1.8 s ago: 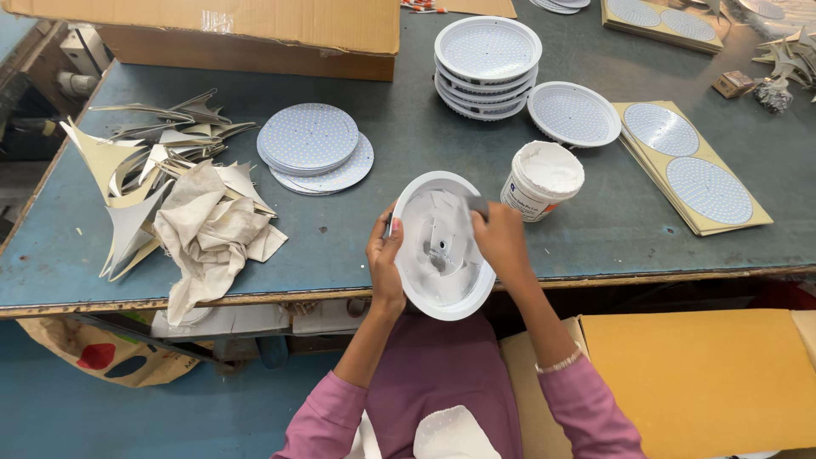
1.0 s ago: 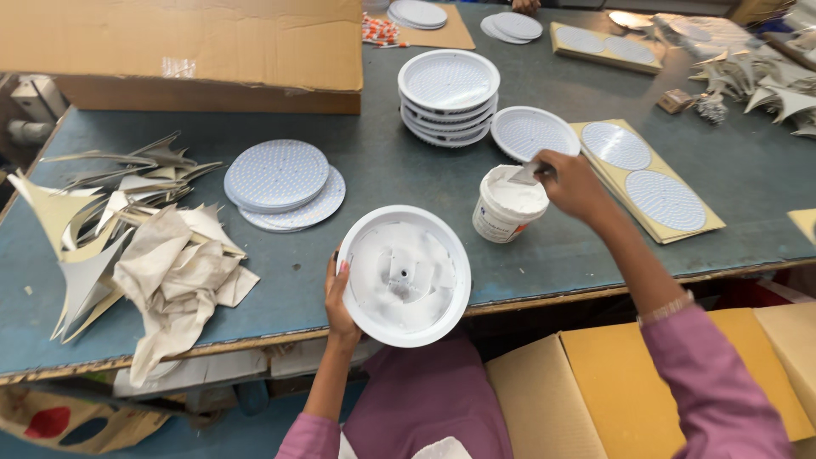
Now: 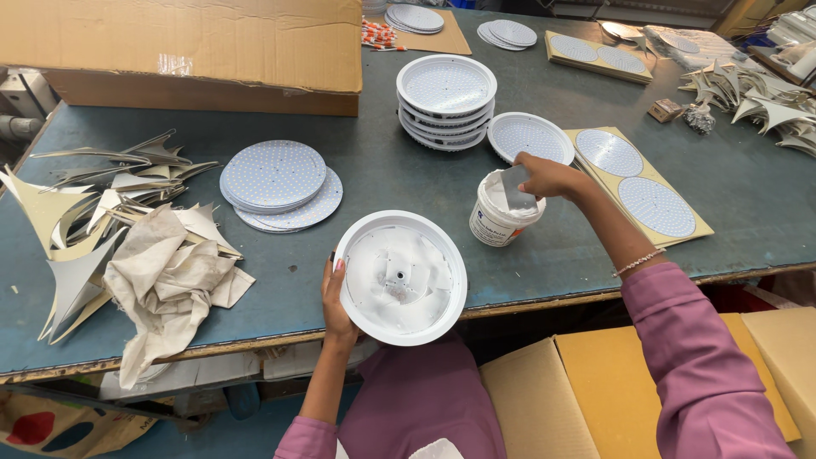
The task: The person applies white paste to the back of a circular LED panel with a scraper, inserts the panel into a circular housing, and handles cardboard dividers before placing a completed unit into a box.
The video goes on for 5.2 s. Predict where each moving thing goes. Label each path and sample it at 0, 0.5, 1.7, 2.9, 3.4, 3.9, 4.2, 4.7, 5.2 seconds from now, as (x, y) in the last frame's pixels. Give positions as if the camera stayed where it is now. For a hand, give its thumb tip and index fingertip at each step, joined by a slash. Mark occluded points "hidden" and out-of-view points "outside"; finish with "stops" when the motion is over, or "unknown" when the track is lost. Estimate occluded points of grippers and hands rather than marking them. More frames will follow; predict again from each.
flat metal scraper: (518, 186) (527, 173) (418, 277) (401, 286) (435, 256) (437, 280) (430, 300) (355, 252) (381, 275)
right hand: (519, 187)/(517, 169) (528, 175)/(531, 163) (438, 280)/(418, 269) (425, 291)/(404, 278) (448, 264)/(435, 254) (449, 289)/(438, 276) (433, 318)/(433, 304) (368, 261)/(357, 249) (406, 287)/(380, 274)

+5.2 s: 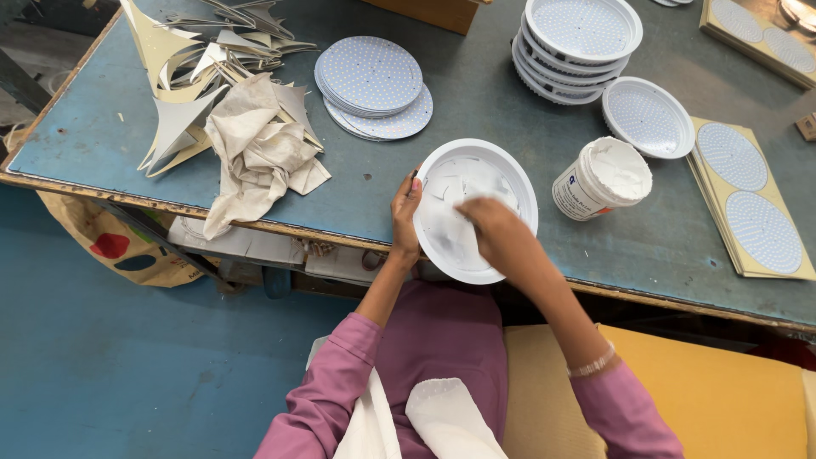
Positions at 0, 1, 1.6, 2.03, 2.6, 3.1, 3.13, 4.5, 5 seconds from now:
flat metal scraper: (459, 209) (506, 184) (507, 171) (431, 212) (439, 211) (488, 214) (485, 222) (456, 247) (473, 268)
right hand: (481, 228)/(459, 207) (517, 188)/(511, 175) (503, 182)/(507, 188) (451, 229)/(434, 212) (455, 231)/(443, 215) (504, 232)/(496, 214) (498, 241)/(490, 223) (456, 262)/(460, 261) (492, 267)/(459, 250)

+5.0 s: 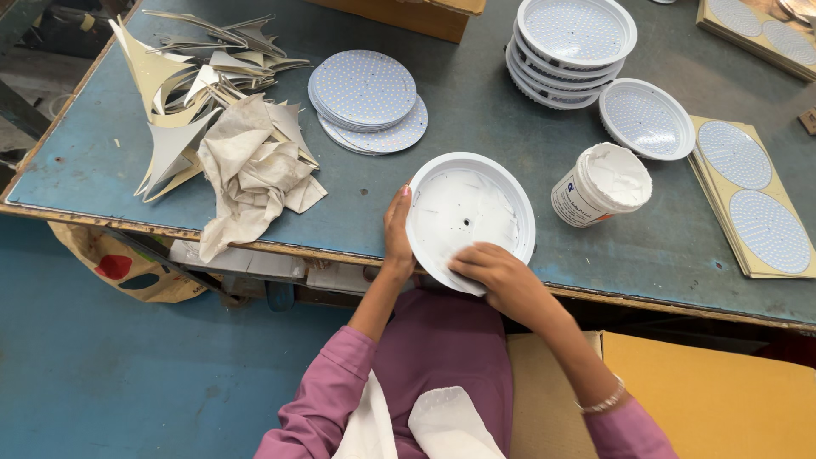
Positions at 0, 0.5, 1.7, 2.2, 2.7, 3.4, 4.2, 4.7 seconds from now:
flat metal scraper: (468, 280) (567, 230) (613, 216) (601, 223) (584, 222) (588, 185) (643, 150) (622, 156)
round LED panel with metal back: (363, 87) (363, 87) (485, 205) (493, 276) (489, 282) (479, 254) (473, 226) (502, 228)
left hand: (404, 191)/(420, 182) (405, 136)/(383, 139) (448, 154)/(435, 178) (422, 248)/(482, 239) (422, 267)/(490, 260) (413, 240)/(466, 226) (408, 215)/(459, 200) (443, 206)/(498, 197)
right hand: (487, 279)/(453, 263) (568, 238)/(562, 220) (626, 227)/(612, 203) (622, 233)/(597, 208) (604, 232)/(584, 209) (609, 197)/(608, 181) (648, 154)/(643, 143) (633, 156)/(626, 147)

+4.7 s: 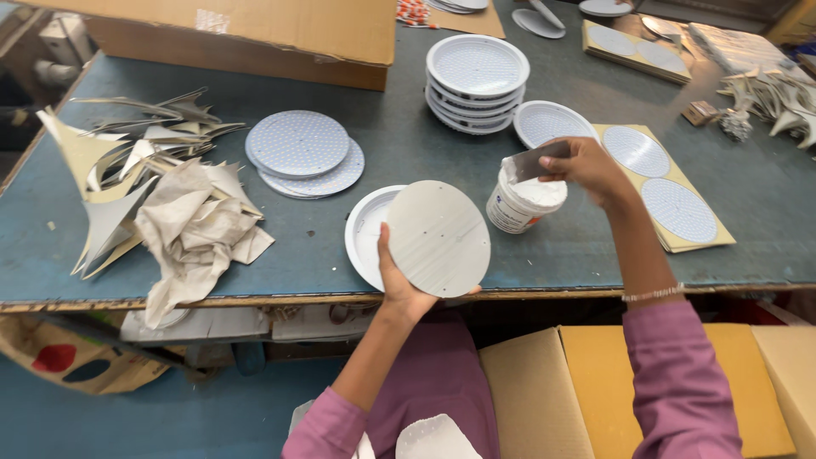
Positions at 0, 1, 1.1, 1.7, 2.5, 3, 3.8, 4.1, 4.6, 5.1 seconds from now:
flat metal scraper: (535, 162) (483, 230) (477, 235) (489, 237) (485, 274) (439, 284) (483, 272) (450, 251) (430, 250) (454, 278)
round LED panel with metal back: (437, 238) (443, 257) (445, 266) (452, 271) (452, 267) (448, 273) (433, 284) (424, 279) (406, 274) (404, 277)
left hand: (379, 226)/(432, 212) (402, 271)/(440, 259) (406, 277)/(445, 269) (422, 289)/(451, 281) (418, 270)/(452, 265) (394, 252)/(443, 248) (375, 252)/(433, 250) (363, 251)/(414, 242) (342, 253)/(378, 239) (342, 254)/(379, 241)
right hand: (544, 160)/(538, 154) (476, 236)/(472, 213) (473, 239)/(469, 215) (487, 240)/(488, 226) (476, 272)/(473, 256) (455, 291)/(432, 270) (484, 275)/(469, 258) (469, 259)/(441, 239) (448, 257)/(421, 242) (472, 285)/(446, 267)

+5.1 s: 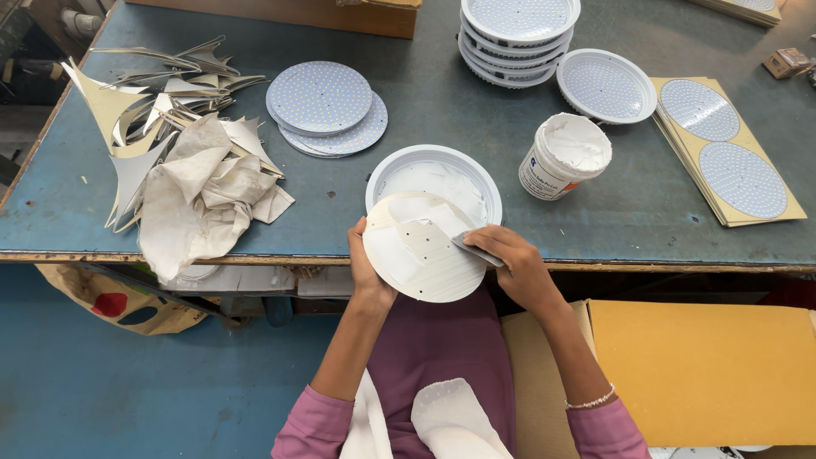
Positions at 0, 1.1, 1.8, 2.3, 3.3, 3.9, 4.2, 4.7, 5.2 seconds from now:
flat metal scraper: (477, 250) (455, 245) (492, 237) (477, 272) (439, 271) (419, 223) (427, 269) (477, 234) (475, 258)
round LED panel with metal back: (425, 246) (434, 225) (440, 226) (442, 226) (446, 230) (455, 240) (450, 242) (438, 237) (435, 236)
left hand: (361, 221)/(400, 208) (378, 226)/(401, 206) (382, 225)/(405, 205) (385, 232)/(407, 210) (388, 228)/(416, 209) (391, 226)/(418, 211) (386, 228)/(413, 215) (380, 222)/(400, 209) (377, 219)/(398, 208)
right hand: (496, 257)/(469, 237) (461, 259)/(462, 239) (493, 237)/(486, 220) (480, 276)/(466, 255) (453, 281)/(437, 262) (436, 232)/(420, 216) (449, 280)/(424, 257) (491, 241)/(476, 224) (480, 270)/(466, 250)

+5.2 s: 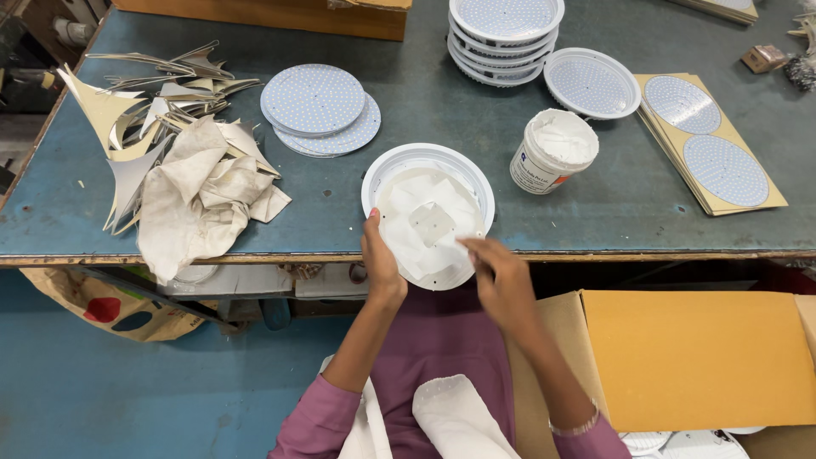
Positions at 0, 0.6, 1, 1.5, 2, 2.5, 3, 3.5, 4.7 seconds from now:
white round lamp housing: (427, 200) (427, 200) (427, 200) (427, 200) (427, 200) (427, 200) (427, 200) (429, 200) (436, 108)
flat metal scraper: (469, 247) (425, 287) (449, 225) (481, 245) (437, 285) (614, 225) (623, 203) stops
round LED panel with metal back: (430, 228) (432, 230) (431, 228) (427, 218) (417, 200) (400, 190) (421, 121) (428, 199) (436, 108)
left hand: (373, 212)/(394, 202) (375, 212)/(397, 202) (376, 210)/(400, 202) (367, 205)/(391, 196) (353, 191)/(374, 183) (341, 170)/(365, 165) (414, 131)/(413, 133) (464, 265)/(456, 220) (430, 157)/(450, 139)
right hand: (474, 259)/(460, 240) (447, 299)/(427, 271) (471, 228)/(460, 210) (483, 250)/(477, 229) (462, 309)/(440, 268) (616, 229)/(609, 226) (624, 204)/(618, 200) stops

